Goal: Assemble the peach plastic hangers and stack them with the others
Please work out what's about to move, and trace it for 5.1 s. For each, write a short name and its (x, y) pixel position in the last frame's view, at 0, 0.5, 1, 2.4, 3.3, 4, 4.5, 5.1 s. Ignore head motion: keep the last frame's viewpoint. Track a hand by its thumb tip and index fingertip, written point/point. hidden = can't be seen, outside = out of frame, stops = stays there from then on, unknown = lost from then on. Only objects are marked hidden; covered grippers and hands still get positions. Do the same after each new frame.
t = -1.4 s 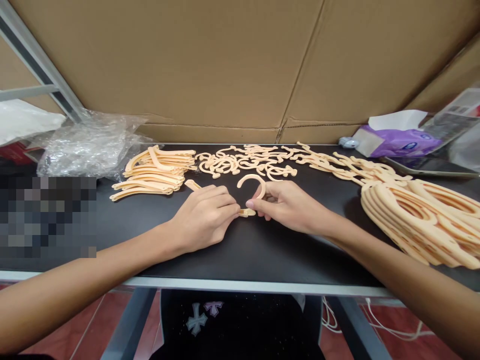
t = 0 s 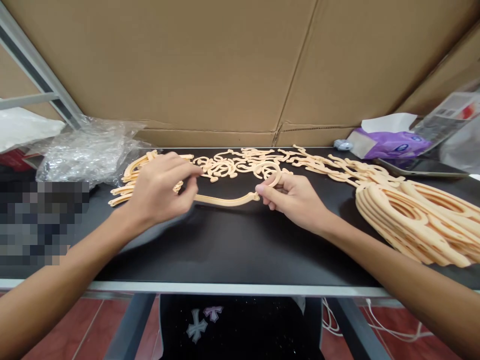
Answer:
peach plastic hanger hook: (276, 176) (279, 176) (289, 167) (247, 185) (248, 176) (253, 195) (253, 200) (245, 194)
peach plastic hanger arm: (223, 202) (225, 200) (230, 185) (271, 198) (283, 185) (289, 184) (294, 190) (287, 191)
peach plastic hanger arm: hidden hidden (233, 200) (222, 197) (220, 202) (223, 205) (221, 209) (222, 209)
left hand: (195, 179)/(202, 177) (172, 213)/(172, 194) (259, 258)/(265, 220) (233, 198)/(235, 197) (240, 203)/(242, 203) (240, 206)/(246, 206) (239, 209)/(245, 209) (238, 207)/(240, 207)
right hand: (253, 187)/(263, 199) (256, 185)/(264, 198) (265, 174)/(270, 185) (257, 195)/(257, 198) (249, 195)/(255, 198) (258, 193)/(258, 194) (259, 197)/(256, 202) (254, 199)/(256, 202)

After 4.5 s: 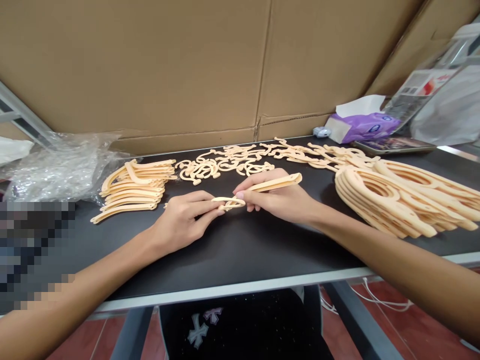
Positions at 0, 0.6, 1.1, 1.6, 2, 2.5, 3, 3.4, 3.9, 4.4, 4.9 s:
peach plastic hanger hook: (231, 200) (223, 195) (207, 177) (221, 173) (225, 168) (227, 170) (229, 169) (229, 169) (229, 169) (226, 169) (218, 174)
peach plastic hanger arm: (269, 185) (263, 187) (256, 183) (244, 203) (247, 193) (248, 192) (252, 191) (252, 191) (252, 191) (259, 192) (254, 199)
peach plastic hanger arm: (201, 213) (202, 213) (196, 205) (194, 199) (198, 196) (202, 198) (199, 198) (199, 198) (199, 198) (197, 200) (184, 210)
left hand: (221, 210)/(227, 209) (220, 208)/(223, 208) (217, 200)/(218, 201) (216, 194)/(218, 195) (208, 197)/(213, 190) (216, 208)/(218, 192) (224, 243)/(231, 218) (214, 262)/(226, 225) (213, 256)/(226, 227) (253, 197)/(257, 193) (255, 200)/(259, 200)
right hand: (239, 196)/(237, 201) (233, 199)/(237, 201) (236, 177)/(243, 184) (236, 208)/(236, 202) (242, 190)/(242, 194) (243, 190)/(243, 194) (236, 223)/(233, 218) (239, 248)/(232, 216) (240, 248)/(233, 216) (264, 227)/(260, 232) (305, 163)/(305, 162)

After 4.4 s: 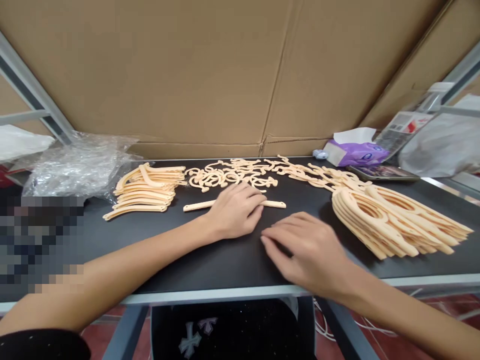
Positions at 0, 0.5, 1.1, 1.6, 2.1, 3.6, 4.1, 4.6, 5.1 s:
peach plastic hanger hook: (237, 179) (229, 182) (219, 186) (219, 187) (219, 185) (207, 188) stops
peach plastic hanger arm: (265, 203) (260, 209) (252, 213) stops
peach plastic hanger arm: (207, 204) (195, 213) (188, 205) (188, 204) (189, 203) (179, 210) (179, 213) (177, 217) (177, 218)
peach hanger end extension: hidden (315, 177) (278, 176) (270, 176) (273, 181) (273, 185) stops
left hand: (259, 207)/(262, 204) (261, 210)/(264, 210) (245, 212)/(246, 215) (246, 212)/(248, 212) (252, 211)/(247, 213) (244, 209)/(243, 214) stops
right hand: (269, 234)/(265, 240) (306, 181)/(306, 180) (284, 173)/(280, 177) (269, 166)/(273, 175) (253, 198)/(267, 203) (260, 205)/(267, 207) (258, 208)/(268, 210) (258, 208)/(271, 210) (258, 209)/(273, 212)

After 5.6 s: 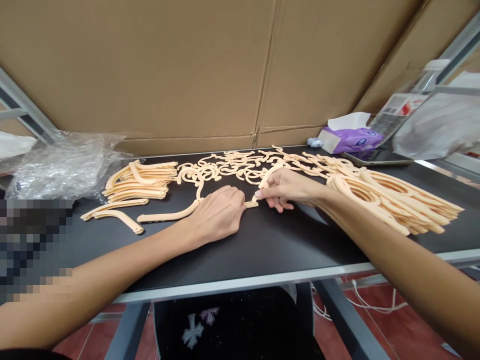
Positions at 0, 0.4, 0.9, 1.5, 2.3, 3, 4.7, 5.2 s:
peach plastic hanger arm: (169, 216) (174, 213) (170, 200) (171, 202) (170, 203) (170, 205) (171, 202) (175, 201)
peach hanger end extension: (266, 178) (266, 177) (266, 174) (267, 177) (266, 178) (266, 182) (281, 196) (283, 196)
left hand: (241, 205)/(238, 209) (247, 205)/(244, 207) (239, 203)/(241, 206) (237, 202)/(239, 206) (239, 203)/(240, 207) (240, 203)/(240, 206) (243, 203)/(247, 204) (245, 204)/(251, 202)
right hand: (251, 202)/(265, 203) (249, 201)/(266, 204) (250, 193)/(266, 200) (248, 198)/(266, 203) (246, 199)/(264, 204) (248, 200)/(263, 205) (301, 169)/(304, 169) (304, 154)/(307, 161)

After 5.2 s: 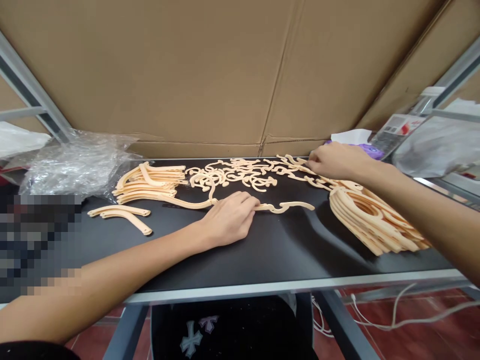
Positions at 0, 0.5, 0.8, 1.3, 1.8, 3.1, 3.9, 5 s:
peach plastic hanger hook: (212, 187) (215, 189) (214, 190) (214, 190) (220, 156) (252, 142) (245, 156) (245, 158)
peach plastic hanger arm: (259, 207) (249, 211) (231, 210) (231, 210) (245, 184) hidden hidden hidden
peach plastic hanger arm: (184, 204) (186, 209) (188, 208) (191, 208) (199, 194) (217, 191) (217, 198) (217, 198)
peach hanger end extension: (290, 205) (288, 205) (287, 206) (285, 206) (286, 177) hidden hidden hidden
peach hanger end extension: (309, 165) (239, 163) (223, 173) (183, 169) (185, 164) (191, 186) (187, 205) (185, 205)
left hand: (252, 211)/(258, 209) (245, 206)/(254, 207) (223, 180)/(227, 181) (186, 164)/(189, 175) (183, 163)/(185, 177) (200, 189)/(193, 199) (195, 203)/(196, 207) (193, 203)/(196, 206)
right hand: (310, 166)/(312, 172) (250, 182)/(261, 199) (236, 190)/(245, 205) (209, 206)/(220, 202) (222, 189)/(225, 194) (233, 179)/(241, 184) (233, 186)/(252, 190) (233, 187)/(247, 195)

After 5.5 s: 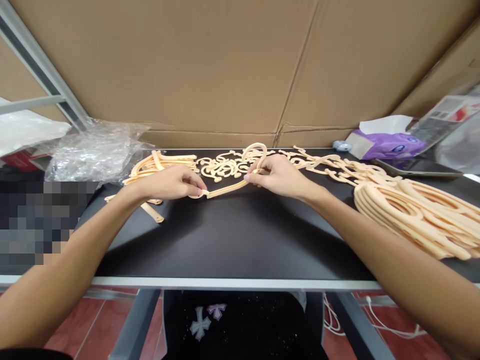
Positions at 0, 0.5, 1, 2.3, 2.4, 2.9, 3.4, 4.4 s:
peach plastic hanger hook: (260, 146) (261, 147) (263, 141) (261, 145) (262, 144) (264, 144) (264, 142) (262, 133)
left hand: (201, 194)/(206, 196) (202, 195)/(206, 197) (203, 194)/(207, 199) (204, 194)/(208, 197) (203, 195)/(208, 198) (201, 199)/(207, 200) (202, 196)/(205, 204) (200, 194)/(198, 204)
right hand: (246, 177)/(259, 186) (246, 177)/(252, 183) (246, 173)/(251, 178) (248, 176)/(258, 183) (248, 175)/(258, 183) (245, 173)/(249, 179) (246, 173)/(253, 182) (242, 173)/(250, 177)

